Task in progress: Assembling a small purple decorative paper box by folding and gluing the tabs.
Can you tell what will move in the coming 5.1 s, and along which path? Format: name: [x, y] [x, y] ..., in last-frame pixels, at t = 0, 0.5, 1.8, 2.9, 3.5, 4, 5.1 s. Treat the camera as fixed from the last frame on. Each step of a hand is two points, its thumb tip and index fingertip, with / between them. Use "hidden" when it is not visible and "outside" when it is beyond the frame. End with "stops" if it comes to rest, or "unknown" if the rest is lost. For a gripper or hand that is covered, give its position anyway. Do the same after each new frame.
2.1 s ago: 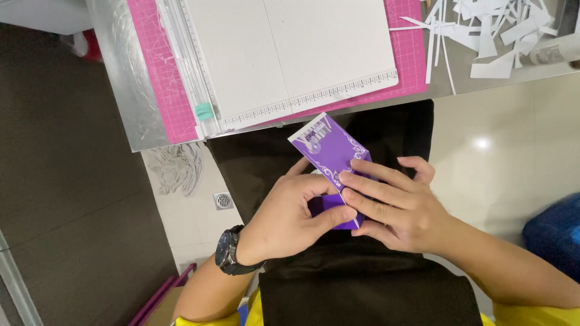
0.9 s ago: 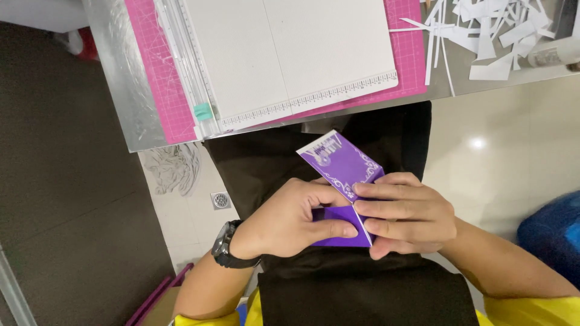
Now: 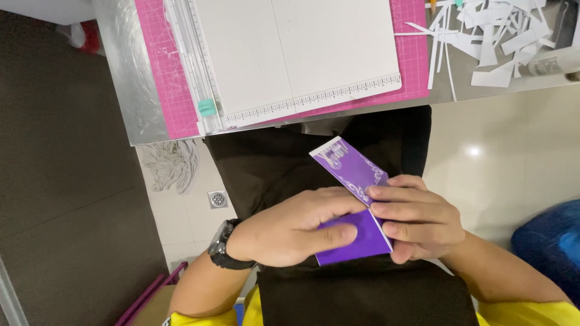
small purple decorative paper box: [356, 205] [352, 222] [360, 209] [358, 212] [354, 211] [352, 210] [366, 191]
left hand: [356, 228]/[378, 225] [348, 221]/[336, 241] [372, 248]/[380, 249] [370, 247]/[386, 252] [367, 241]/[372, 250] [365, 240]/[363, 249] [349, 218]/[361, 217]
right hand: [394, 266]/[380, 233] [405, 274]/[389, 244] [380, 287]/[380, 257] [383, 288]/[380, 256] [380, 283]/[377, 254] [378, 282]/[376, 252] [373, 220]/[378, 163]

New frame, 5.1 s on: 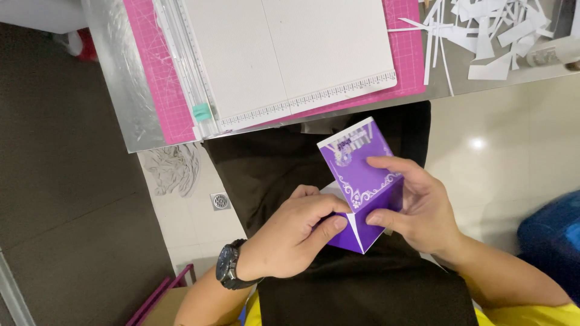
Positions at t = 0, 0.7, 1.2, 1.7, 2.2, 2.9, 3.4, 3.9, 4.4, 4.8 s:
small purple decorative paper box: [360, 192] [356, 191] [357, 186] [359, 187] [361, 190] [352, 184] [351, 198] [347, 194] [345, 196] [349, 200]
left hand: [343, 220]/[355, 218] [346, 216]/[348, 227] [347, 214]/[348, 224] [344, 216]/[349, 230] [350, 215]/[340, 231] [357, 239]/[356, 206] [340, 219]/[354, 218] [338, 217]/[350, 216] [341, 218]/[346, 218] [341, 222]/[346, 222]
right hand: [368, 221]/[372, 163] [358, 221]/[359, 163] [357, 216]/[362, 147] [356, 221]/[365, 143] [356, 222]/[359, 145] [349, 218]/[368, 156] [359, 266]/[349, 221] [353, 261]/[357, 238] [354, 265]/[351, 244] [353, 262]/[349, 252]

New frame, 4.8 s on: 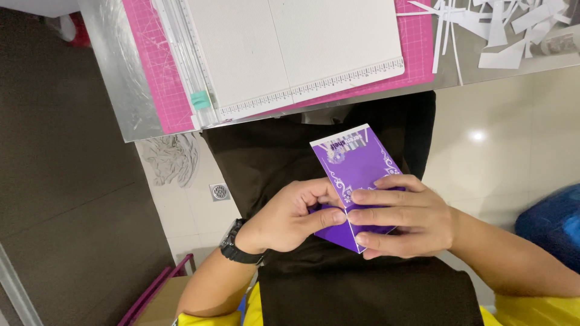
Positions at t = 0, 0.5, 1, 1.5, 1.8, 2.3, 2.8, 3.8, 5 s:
left hand: [347, 215]/[351, 214] [348, 216]/[352, 212] [345, 220]/[349, 216] [344, 221]/[347, 218] [346, 220]/[350, 217] [346, 218]/[350, 216] [346, 215]/[349, 215] [342, 224]/[346, 221] [343, 226]/[346, 223]
right hand: [359, 255]/[355, 245] [367, 258]/[356, 247] [367, 263]/[362, 246] [365, 257]/[359, 252] [375, 261]/[356, 242] [377, 263]/[356, 243] [375, 263]/[355, 240] [358, 256]/[351, 255] [355, 254]/[350, 255]

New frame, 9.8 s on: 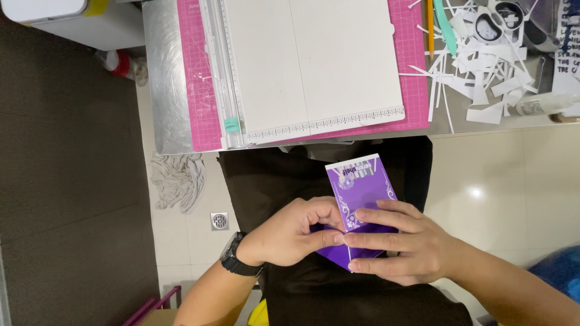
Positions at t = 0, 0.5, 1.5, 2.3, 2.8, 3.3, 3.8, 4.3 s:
small purple decorative paper box: [358, 216] [358, 219] [359, 219] [363, 213] [360, 215] [356, 212] [361, 213] [365, 202]
left hand: [346, 238]/[345, 236] [345, 239]/[344, 237] [346, 239]/[347, 238] [351, 235]/[350, 235] [349, 243]/[356, 229] [357, 231]/[356, 231] [366, 225]/[373, 223] [370, 214]/[367, 227]
right hand: [358, 268]/[351, 266] [356, 269]/[350, 267] [360, 263]/[356, 256] [367, 259]/[355, 258] [368, 260]/[374, 244] [369, 249]/[367, 225] [370, 245]/[379, 217] [363, 237]/[371, 208]

